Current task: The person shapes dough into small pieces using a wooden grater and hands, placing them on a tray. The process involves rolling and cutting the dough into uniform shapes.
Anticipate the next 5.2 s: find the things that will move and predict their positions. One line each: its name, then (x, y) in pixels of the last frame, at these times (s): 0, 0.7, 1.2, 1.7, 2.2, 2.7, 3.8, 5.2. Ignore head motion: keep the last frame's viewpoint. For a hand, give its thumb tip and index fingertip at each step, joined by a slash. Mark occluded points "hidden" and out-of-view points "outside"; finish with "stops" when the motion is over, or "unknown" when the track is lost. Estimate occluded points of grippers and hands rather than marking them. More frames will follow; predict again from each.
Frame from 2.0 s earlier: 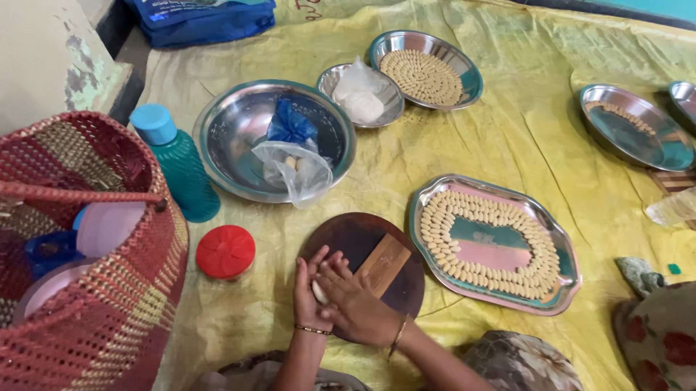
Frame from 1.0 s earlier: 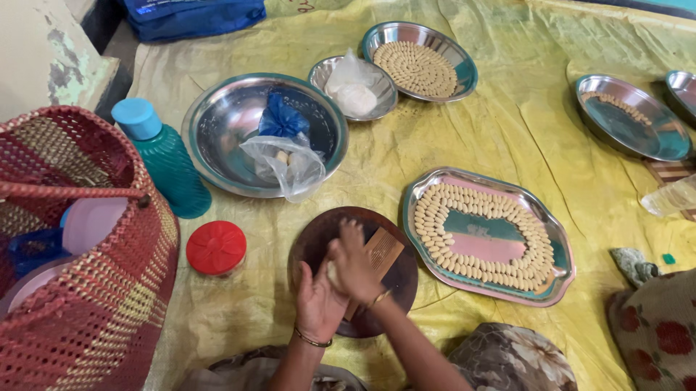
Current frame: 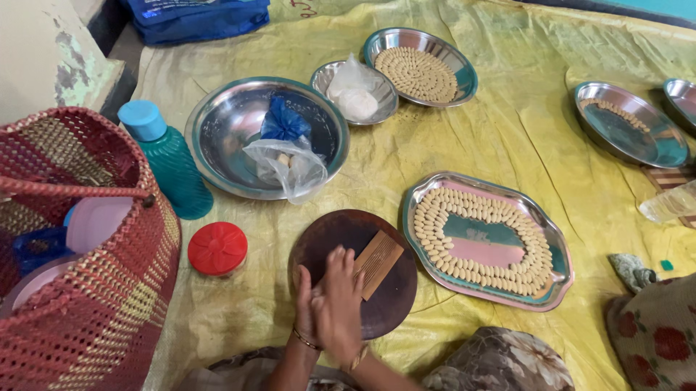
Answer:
pale dough: (321, 301) (331, 293) (359, 287) (364, 289) (381, 315) (382, 304) (398, 319) (332, 296)
ridged wooden combs: (374, 264) (374, 264) (374, 264) (374, 264) (374, 264) (374, 264) (374, 264) (362, 289)
left hand: (298, 264)/(341, 248) (311, 256)/(330, 278) (375, 305)/(354, 256) (365, 295)/(369, 302) (382, 322)/(384, 324) (379, 313)/(377, 305) (374, 295)/(374, 289) (323, 253)/(337, 279)
right hand: (322, 282)/(335, 243) (361, 250)/(362, 237) (368, 292)/(360, 265) (374, 304)/(366, 281) (384, 320)/(379, 308) (396, 306)/(394, 280) (399, 310)/(395, 333) (368, 258)/(362, 240)

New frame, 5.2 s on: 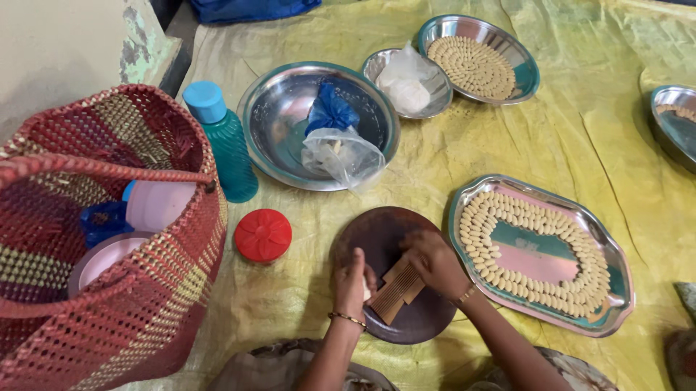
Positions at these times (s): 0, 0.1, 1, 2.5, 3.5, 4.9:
pale dough: (365, 291) (360, 294) (353, 286) (392, 284) hidden (393, 274)
ridged wooden combs: (399, 288) (403, 279) (385, 275) (280, 234) stops
left hand: (359, 246)/(371, 274) (342, 245)/(360, 269) (330, 240)/(344, 268) (370, 248)/(376, 240) (369, 266)/(369, 265) (369, 269)/(367, 267)
right hand: (406, 257)/(402, 238) (418, 291)/(403, 260) (409, 295)/(390, 252) (405, 243)/(408, 221) (366, 222)/(393, 185) (375, 274)/(401, 234)

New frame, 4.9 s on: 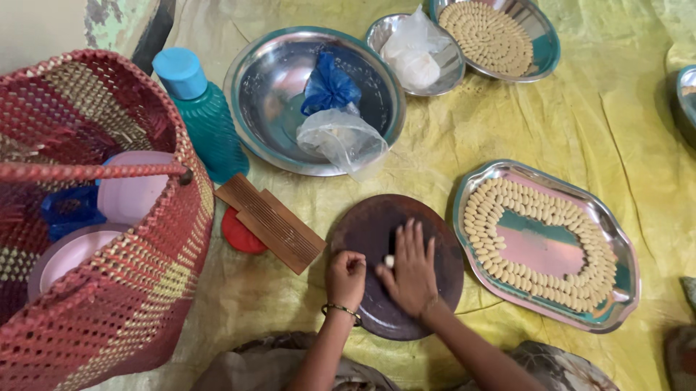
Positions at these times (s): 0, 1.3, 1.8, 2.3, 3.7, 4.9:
pale dough: (390, 261) (382, 261) (371, 282) (383, 240) (380, 240) (378, 268)
left hand: (365, 255)/(364, 253) (362, 249)/(358, 245) (424, 307)/(396, 265) (396, 204)/(365, 173) (388, 200)/(363, 167) (399, 269)/(363, 234)
right hand: (372, 261)/(401, 221) (365, 265)/(392, 221) (383, 298)/(393, 259) (389, 186)/(415, 162) (389, 195)/(411, 168) (382, 250)/(408, 218)

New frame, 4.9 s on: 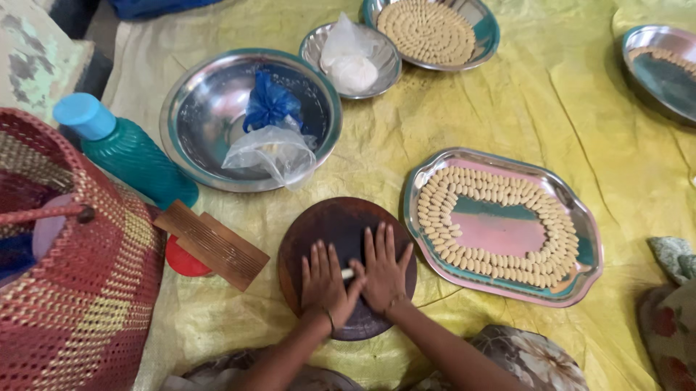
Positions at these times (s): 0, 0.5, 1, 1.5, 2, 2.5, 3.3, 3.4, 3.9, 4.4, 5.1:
pale dough: (348, 274) (354, 255) (356, 287) (363, 263) (372, 258) (376, 305) (360, 259) (361, 270) (358, 277) (369, 243) (374, 275)
left hand: (367, 271)/(331, 242) (358, 237)/(329, 197) (356, 289)/(320, 254) (288, 230)/(294, 215) (300, 228)/(316, 218) (286, 226)/(308, 215) (273, 225)/(303, 212) (274, 224)/(304, 212) (272, 226)/(301, 215) (360, 252)/(345, 227) (340, 243)/(332, 227)
right hand: (347, 255)/(369, 220) (348, 221)/(365, 187) (366, 306)/(379, 261) (324, 243)/(338, 206) (340, 223)/(351, 190) (349, 358)/(363, 307) (322, 241)/(335, 206) (326, 277)/(341, 238) (344, 273)/(352, 242) (348, 195)/(364, 165) (336, 273)/(348, 235)

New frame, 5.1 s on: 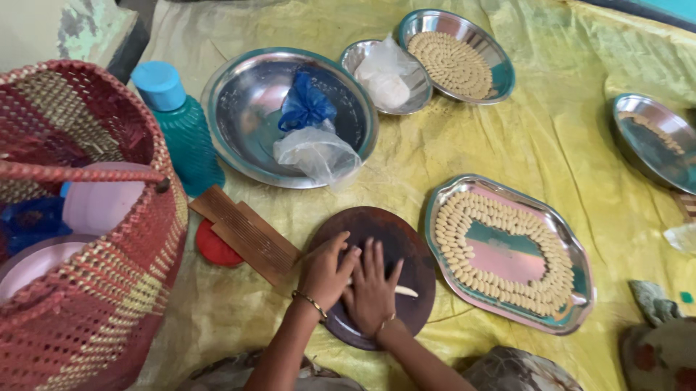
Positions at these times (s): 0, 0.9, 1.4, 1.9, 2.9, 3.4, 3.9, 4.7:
pale dough: (381, 286) (374, 303) (388, 274) (390, 272) (365, 239) (380, 292) (368, 263) (386, 289)
left hand: (357, 250)/(347, 233) (342, 235)/(332, 227) (351, 245)/(342, 241) (357, 241)/(348, 233) (361, 247)/(354, 236) (384, 278)/(361, 244) (371, 264)/(347, 227) (367, 287)/(368, 279)
right hand: (342, 279)/(359, 243) (320, 349)/(342, 297) (336, 262)/(341, 227) (339, 268)/(347, 228) (361, 200)/(374, 171) (365, 325)/(385, 282) (373, 226)/(388, 198) (402, 298)/(403, 286)

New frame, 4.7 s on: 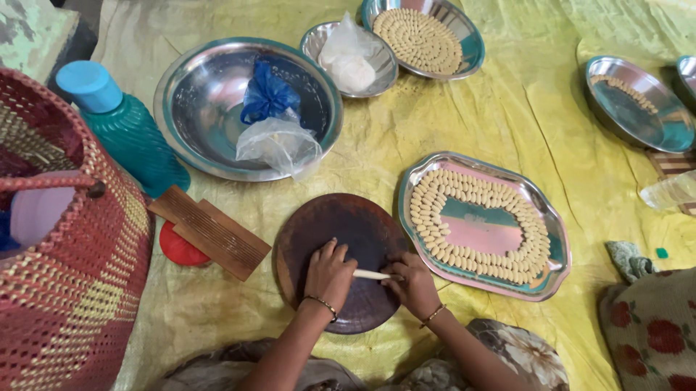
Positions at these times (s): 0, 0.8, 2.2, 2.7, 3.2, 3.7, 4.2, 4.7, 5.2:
pale dough: (368, 275) (323, 263) (327, 253) (327, 253) (327, 253) (327, 253) (327, 253) (327, 253) (346, 253)
small dough piece: hidden hidden (347, 276) hidden hidden hidden hidden hidden (321, 246)
left hand: (350, 274)/(351, 266) (368, 274)/(368, 267) (338, 238)/(369, 230) (324, 252)/(368, 242) (301, 250)/(357, 240) (292, 249)/(347, 235) (307, 261)/(353, 244) (335, 254)/(360, 258) (330, 251)/(323, 242)
right hand: (386, 282)/(386, 270) (374, 280)/(374, 270) (367, 273)/(367, 267) (338, 282)/(345, 235) (322, 289)/(329, 238) (311, 304)/(310, 253) (308, 311)/(310, 259) (359, 248)/(367, 215) (364, 256)/(365, 240)

